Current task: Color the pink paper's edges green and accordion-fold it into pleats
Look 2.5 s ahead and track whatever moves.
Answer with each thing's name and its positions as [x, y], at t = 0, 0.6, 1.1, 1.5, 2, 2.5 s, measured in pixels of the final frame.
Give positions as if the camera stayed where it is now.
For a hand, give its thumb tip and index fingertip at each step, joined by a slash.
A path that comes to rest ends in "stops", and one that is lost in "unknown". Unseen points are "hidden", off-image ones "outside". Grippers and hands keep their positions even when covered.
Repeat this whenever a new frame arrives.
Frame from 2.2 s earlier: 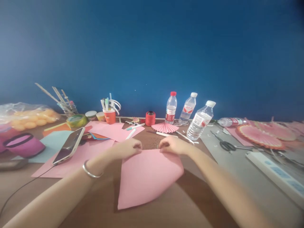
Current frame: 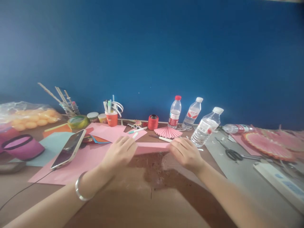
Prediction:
pink paper sheet with green edges: [152, 147] [152, 161] [156, 156] stops
left hand: [134, 149]/[135, 155] [134, 174]/[136, 181] [133, 172]/[133, 178] [131, 184]/[140, 175] [135, 184]/[139, 174] [134, 186]/[139, 174]
right hand: [173, 151]/[169, 152] [169, 174]/[167, 177] unknown

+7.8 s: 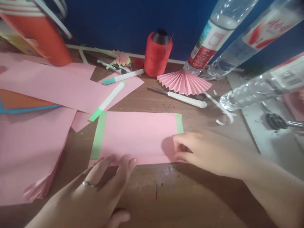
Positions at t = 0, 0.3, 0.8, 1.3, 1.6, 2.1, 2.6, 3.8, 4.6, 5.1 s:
pink paper sheet with green edges: [138, 137] [138, 138] [136, 147] [137, 148] [137, 149] [135, 143] [142, 199] hidden hidden hidden
right hand: [182, 151]/[185, 156] [182, 150]/[183, 151] [174, 171]/[147, 170] [194, 162]/[172, 159] [192, 170]/[184, 160] [172, 158]/[167, 155] [202, 170]/[188, 169] unknown

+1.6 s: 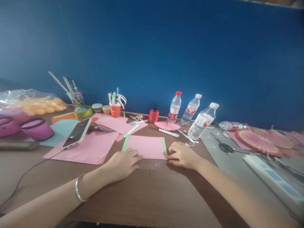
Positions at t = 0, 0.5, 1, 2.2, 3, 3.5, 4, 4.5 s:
pink paper sheet with green edges: [145, 147] [144, 145] [146, 148] [146, 139] [146, 131] [149, 133] [150, 151] [148, 162]
left hand: [139, 164]/[144, 158] [140, 153]/[140, 156] [141, 139]/[142, 142] [147, 123]/[148, 128] [141, 115]/[142, 120] [133, 116]/[134, 120] [135, 137]/[136, 139] [142, 145]/[143, 148]
right hand: [171, 161]/[167, 159] [160, 155]/[159, 156] [161, 138]/[160, 142] [158, 125]/[153, 129] [171, 117]/[170, 120] [176, 119]/[175, 122] [171, 138]/[169, 139] [159, 147]/[159, 147]

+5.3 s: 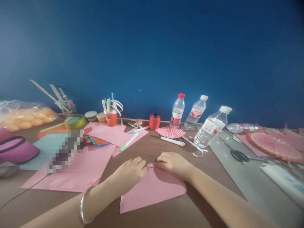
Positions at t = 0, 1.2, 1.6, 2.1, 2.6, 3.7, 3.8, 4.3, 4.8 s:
pink paper sheet with green edges: [152, 187] [152, 186] [158, 185] [163, 182] [162, 184] [151, 148] [151, 151] stops
left hand: [138, 170]/[144, 172] [148, 164]/[144, 166] [142, 166]/[143, 169] [139, 166]/[141, 169] [140, 167]/[143, 169] [139, 156]/[143, 158] [142, 160]/[144, 162] [144, 157]/[146, 162] [147, 161]/[150, 163]
right hand: [160, 166]/[156, 165] [150, 168]/[155, 164] [162, 167]/[168, 157] [185, 161]/[189, 155] [158, 168]/[160, 167] [172, 153]/[171, 156] [171, 157]/[170, 160] [162, 159]/[160, 160] [160, 160]/[162, 162]

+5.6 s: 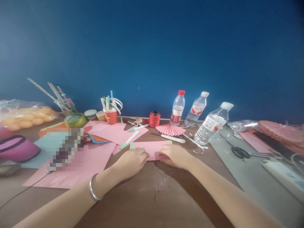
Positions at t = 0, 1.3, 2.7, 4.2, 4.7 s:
pink paper sheet with green edges: [152, 151] [144, 182] [154, 183] [148, 171] [154, 169]
left hand: [146, 159]/[149, 160] [145, 154]/[146, 146] [145, 168]/[148, 172] [131, 140]/[128, 140] [149, 180]/[158, 169]
right hand: [163, 160]/[160, 158] [169, 156]/[156, 157] [170, 203]/[158, 183] [165, 192]/[166, 192] [158, 187]/[159, 187]

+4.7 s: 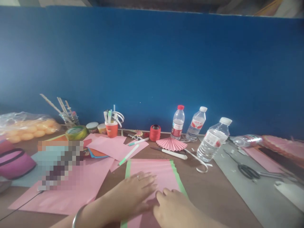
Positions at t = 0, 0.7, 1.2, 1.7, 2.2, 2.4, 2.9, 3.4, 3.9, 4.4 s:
pink paper sheet with green edges: [154, 190] [154, 186] [156, 184] [155, 192] [155, 191] [156, 190] [159, 182] [158, 178] [156, 175] [157, 175]
left hand: [149, 203]/[159, 190] [151, 204]/[159, 180] [143, 204]/[159, 181] [145, 198]/[158, 180] outside [125, 219]/outside [135, 201]/[136, 203] [125, 206]/[135, 196] [119, 203]/[135, 196] [121, 203]/[136, 197]
right hand: [159, 214]/[160, 214] [154, 205]/[161, 210] [151, 208]/[154, 206] outside/[159, 221] outside outside/[159, 226] [151, 207]/[153, 212] [152, 190]/[148, 196] [140, 187]/[141, 191] [141, 187]/[142, 190]

